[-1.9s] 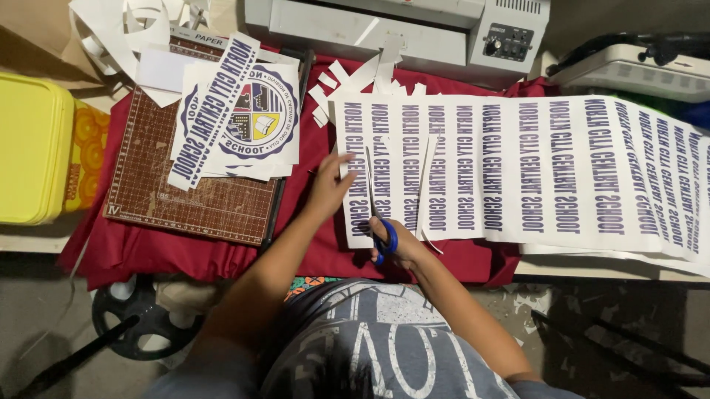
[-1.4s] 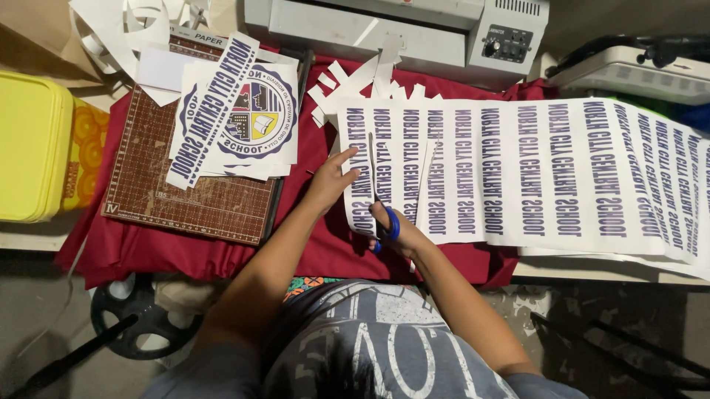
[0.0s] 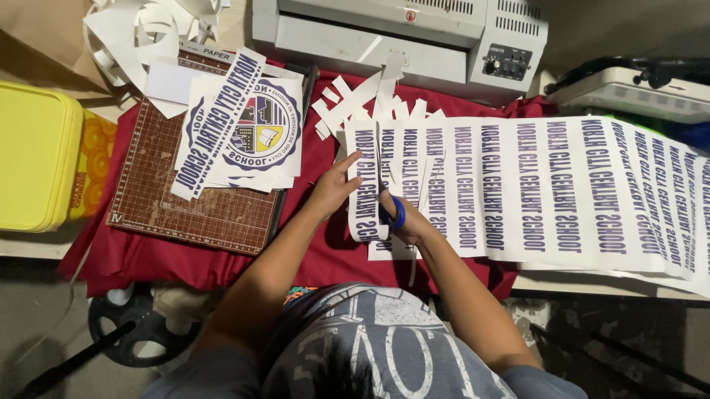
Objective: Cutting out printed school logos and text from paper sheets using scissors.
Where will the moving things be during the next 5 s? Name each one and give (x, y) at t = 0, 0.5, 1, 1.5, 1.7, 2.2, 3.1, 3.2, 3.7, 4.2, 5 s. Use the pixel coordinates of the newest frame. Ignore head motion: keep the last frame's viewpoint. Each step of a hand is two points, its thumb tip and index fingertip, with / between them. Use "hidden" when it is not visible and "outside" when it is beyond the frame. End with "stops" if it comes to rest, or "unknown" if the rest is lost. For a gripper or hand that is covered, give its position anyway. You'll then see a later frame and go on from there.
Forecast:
blue-handled scissors: (385, 194) (395, 173) (467, 143) (466, 152) (474, 149) (442, 205) (430, 209) (430, 210) (423, 208) (424, 210) (428, 252)
paper strip printed with school name: (365, 183) (369, 177) (386, 189) (389, 189) (392, 181) (362, 143) (373, 146) (373, 146) (369, 146) (365, 141) (392, 151)
left hand: (363, 181)/(363, 153) (359, 185)/(367, 158) (404, 226)/(418, 194) (444, 320)/(470, 308) (430, 248)/(437, 244) (390, 141)/(387, 139) (400, 147)/(403, 136) (401, 147)/(404, 137) (398, 148)/(401, 138) (393, 143)/(395, 140) (391, 188)/(391, 186)
right hand: (384, 190)/(366, 204) (393, 177)/(382, 192) (436, 159)/(443, 154) (438, 167)/(442, 166) (442, 161)/(445, 159) (446, 219)/(423, 226) (434, 235)/(412, 230) (433, 235)/(412, 230) (414, 226)/(409, 230) (414, 224)/(410, 228) (437, 260)/(421, 268)

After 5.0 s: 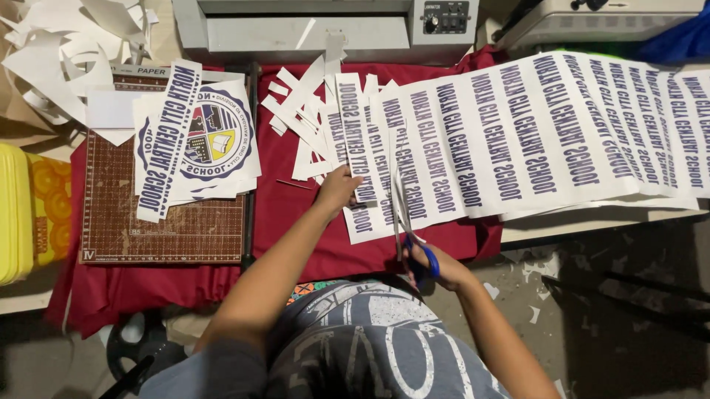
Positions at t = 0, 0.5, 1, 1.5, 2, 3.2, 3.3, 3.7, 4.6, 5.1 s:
blue-handled scissors: (408, 237) (402, 259) (396, 246) (395, 244) (393, 233) (392, 228) (391, 228) (394, 237) stops
paper strip printed with school name: (356, 142) (352, 139) (357, 142) (356, 145) (363, 154) (370, 168) (369, 170) (366, 173) (370, 193) (368, 199)
left hand: (362, 179)/(362, 177) (364, 186)/(348, 164) (374, 196)/(372, 184) (376, 199)/(374, 185) (380, 205)/(379, 190) (383, 218)/(382, 198) (382, 219)/(380, 201) (382, 223)/(382, 204) (370, 193)/(370, 175) (369, 198)/(370, 181)
right hand: (417, 243)/(405, 254) (408, 267)/(404, 288) (397, 250)/(391, 272) (391, 252)/(392, 270) (391, 235)/(388, 258) (378, 233)/(382, 247) (382, 236)/(383, 247) (376, 235)/(375, 241) (378, 237)/(372, 239) (374, 239)/(368, 243)

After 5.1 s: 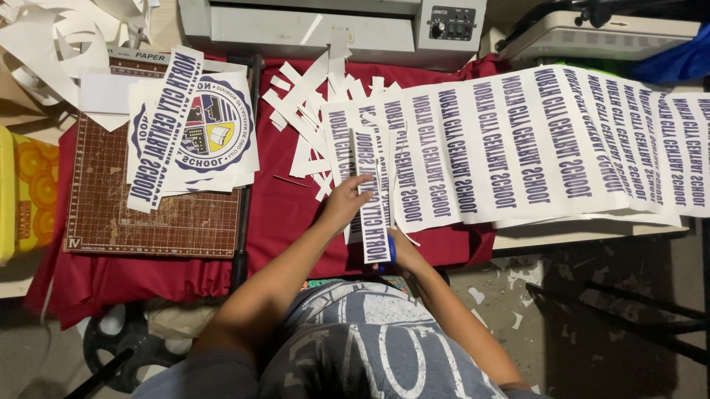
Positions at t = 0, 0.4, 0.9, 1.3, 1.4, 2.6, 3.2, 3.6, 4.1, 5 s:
blue-handled scissors: (390, 238) (391, 234) (390, 231) (392, 229) (391, 228) (416, 168) (409, 151) (385, 219) (377, 205) (387, 195)
paper strip printed with school name: (371, 196) (372, 201) (371, 208) (374, 216) (373, 215) (357, 209) (337, 157) (297, 151) (302, 154) (316, 151)
left hand: (372, 195)/(373, 179) (372, 199)/(375, 182) (368, 178)/(370, 160) (372, 186)/(376, 168) (372, 187)/(376, 168) (365, 191)/(379, 183) (370, 156)/(373, 154) (343, 139)/(340, 133) (348, 140)/(351, 132) (362, 174)/(361, 169)
right hand: (374, 237)/(368, 240) (373, 234)/(368, 233) (373, 232)/(368, 236) (376, 227)/(370, 229) (375, 229)/(369, 229) (395, 179)/(398, 179) (382, 159)/(390, 157) (386, 236)/(375, 232) (380, 224)/(369, 228) (389, 202)/(371, 211)

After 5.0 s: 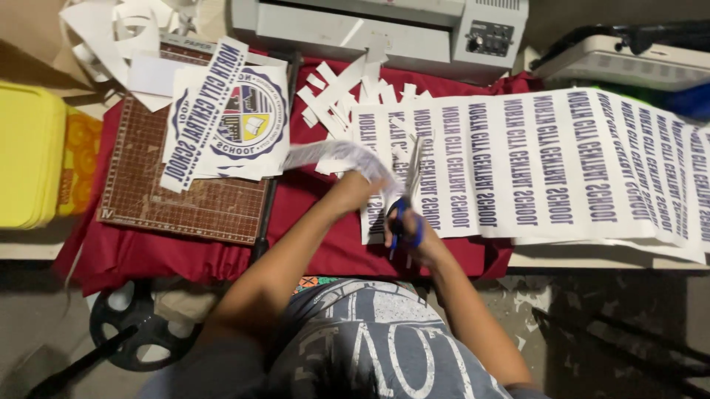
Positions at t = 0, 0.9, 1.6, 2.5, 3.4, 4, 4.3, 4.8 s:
blue-handled scissors: (406, 203) (317, 53) (410, 149) (459, 191) (471, 196) stops
paper strip printed with school name: (341, 153) (228, 96) (218, 127) stops
thin white paper offcut: hidden hidden (419, 225) (408, 254) (414, 237) stops
left hand: (383, 179)/(382, 175) (205, 150)/(211, 151) (323, 164)/(320, 150) (428, 227)/(431, 204) (410, 210)/(430, 192) (409, 192)/(407, 192) (341, 136)/(342, 133) (415, 162)/(404, 138)
right hand: (408, 210)/(388, 217) (287, 66)/(300, 60) (391, 154)/(399, 154) (442, 199)/(448, 194) (454, 203)/(459, 197) stops

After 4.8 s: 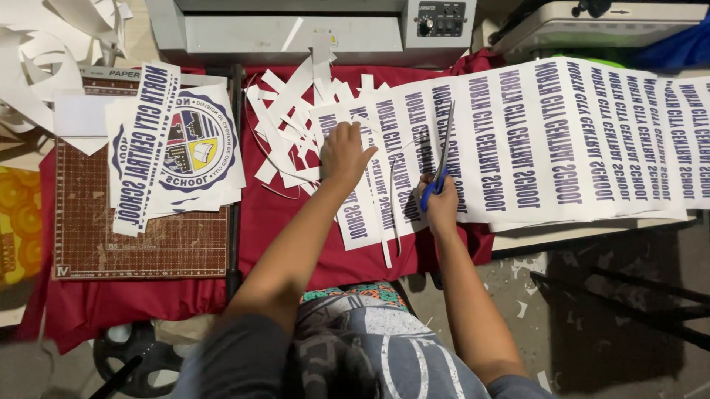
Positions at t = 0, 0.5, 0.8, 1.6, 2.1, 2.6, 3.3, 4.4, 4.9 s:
blue-handled scissors: (438, 174) (418, 169) (389, 155) (375, 165) (467, 219) (471, 213) (482, 220) (477, 223) (477, 223)
left hand: (372, 151)/(356, 128) (286, 117)/(287, 105) (351, 175)/(358, 157) (355, 200)/(355, 187) (324, 173)/(327, 167) (344, 183)/(347, 175) (355, 160)/(341, 130) (362, 147)/(362, 142) (368, 149)/(368, 141)
right hand: (421, 183)/(427, 178) (400, 179)/(416, 176) (388, 172)/(396, 161) (370, 179)/(372, 164) (446, 227)/(460, 215) (447, 219)/(457, 212) (458, 225)/(466, 219) (454, 227)/(462, 221) (454, 228)/(460, 223)

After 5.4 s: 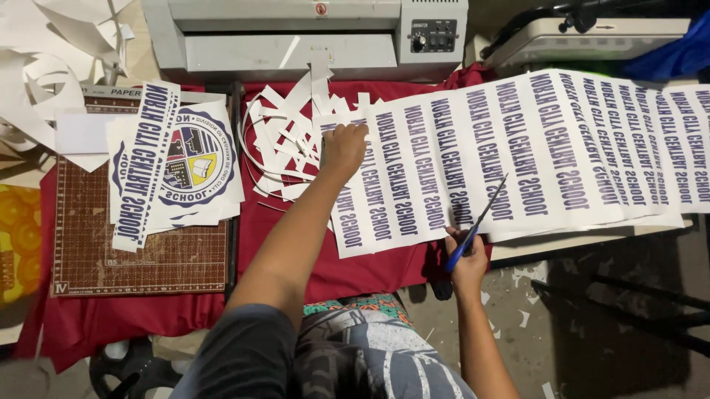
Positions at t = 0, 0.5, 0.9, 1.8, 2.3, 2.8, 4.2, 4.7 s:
blue-handled scissors: (472, 233) (471, 231) (471, 231) (482, 223) (490, 225) (433, 304) (388, 277) (385, 265)
left hand: (362, 142)/(365, 129) (365, 139)/(363, 131) (359, 135)/(362, 128) (321, 190)/(306, 189) (345, 219)/(329, 211) (357, 230)/(355, 210) (361, 224)/(355, 197) (361, 226)/(357, 198)
right hand: (449, 237)/(455, 232) (449, 237)/(454, 231) (449, 237)/(454, 232) (456, 229)/(461, 224) (466, 225)/(469, 223) (427, 319)/(429, 319) (394, 285)/(388, 306) (392, 269)/(381, 292)

